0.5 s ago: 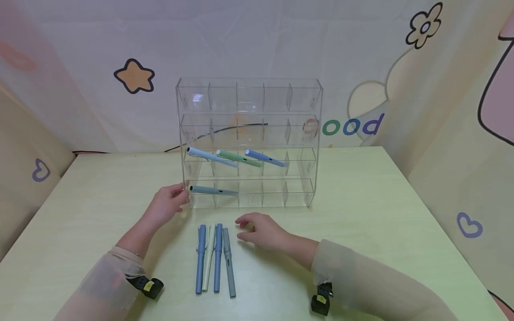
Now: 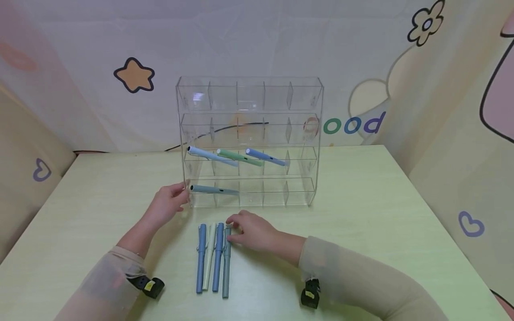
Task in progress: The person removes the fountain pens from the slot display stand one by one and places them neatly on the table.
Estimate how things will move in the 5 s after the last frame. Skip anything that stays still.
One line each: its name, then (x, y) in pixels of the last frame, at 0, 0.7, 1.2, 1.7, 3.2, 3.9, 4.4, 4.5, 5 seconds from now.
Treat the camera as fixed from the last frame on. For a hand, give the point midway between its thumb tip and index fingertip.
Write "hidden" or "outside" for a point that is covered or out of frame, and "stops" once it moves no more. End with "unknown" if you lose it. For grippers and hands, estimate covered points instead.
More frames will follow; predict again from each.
right hand: (232, 228) (234, 227) (231, 225) (232, 216) (216, 186) (210, 187) (213, 180) (215, 178) (223, 179)

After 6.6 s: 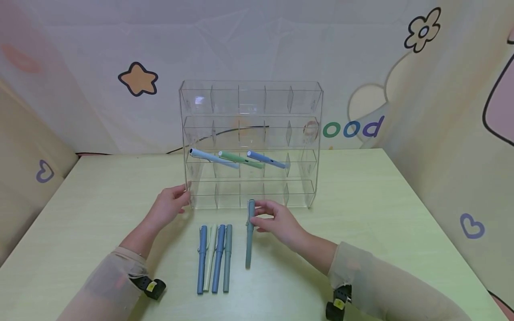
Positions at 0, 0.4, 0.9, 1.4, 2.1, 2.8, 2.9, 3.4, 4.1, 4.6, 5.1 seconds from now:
gray-green fountain pen: (250, 234) (252, 248) (253, 253) (249, 257) (238, 257) stops
right hand: (254, 208) (254, 215) (252, 224) (248, 227) (241, 227) (243, 217) (244, 214) (258, 191) (267, 159) (259, 156) (261, 151)

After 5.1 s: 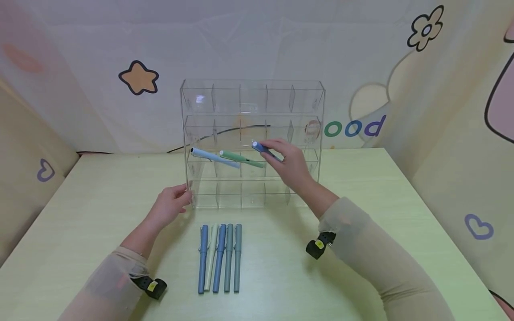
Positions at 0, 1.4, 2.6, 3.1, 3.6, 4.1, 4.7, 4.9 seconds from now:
bright blue fountain pen: (268, 154) (266, 197) (259, 230) (257, 241) (259, 253) (259, 257) (250, 258) (248, 257)
right hand: (262, 151) (266, 186) (262, 209) (259, 216) (258, 222) (255, 227) (251, 227) (249, 226)

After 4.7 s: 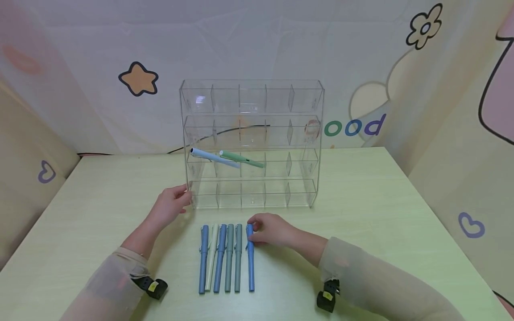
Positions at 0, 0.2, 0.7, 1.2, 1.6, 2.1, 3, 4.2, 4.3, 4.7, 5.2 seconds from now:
green fountain pen: (242, 159) (242, 159) (242, 159) (242, 159) (242, 159) (241, 160) (246, 148) (271, 197) (273, 201) (273, 216) (269, 229)
right hand: (251, 227) (250, 226) (250, 222) (252, 192) (247, 169) (235, 158) (245, 145) (273, 184) (275, 187) (275, 197) (271, 208)

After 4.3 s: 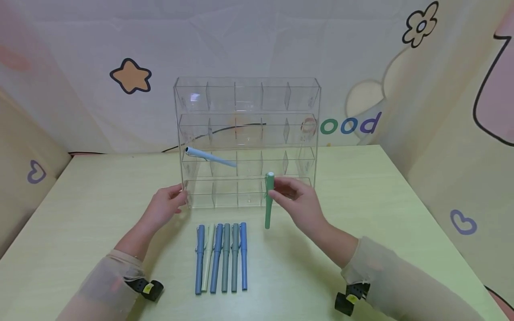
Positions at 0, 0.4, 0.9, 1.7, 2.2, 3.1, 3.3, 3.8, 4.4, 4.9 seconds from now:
green fountain pen: (269, 201) (269, 215) (265, 228) (260, 245) (266, 252) (259, 257) (256, 257) (253, 256) stops
right hand: (271, 186) (271, 196) (268, 207) (262, 218) (259, 222) (256, 226) (254, 226) (252, 224) (252, 206) (242, 184)

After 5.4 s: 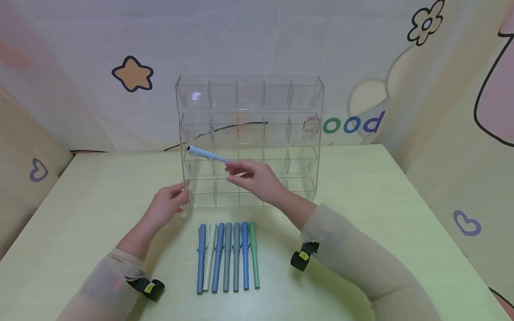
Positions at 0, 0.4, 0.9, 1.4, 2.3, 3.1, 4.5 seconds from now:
pale blue fountain pen: (211, 155) (211, 155) (211, 155) (211, 155) (209, 146) (235, 166) (262, 203)
right hand: (232, 173) (223, 159) (216, 155) (208, 155) (211, 144) (236, 162) (262, 190)

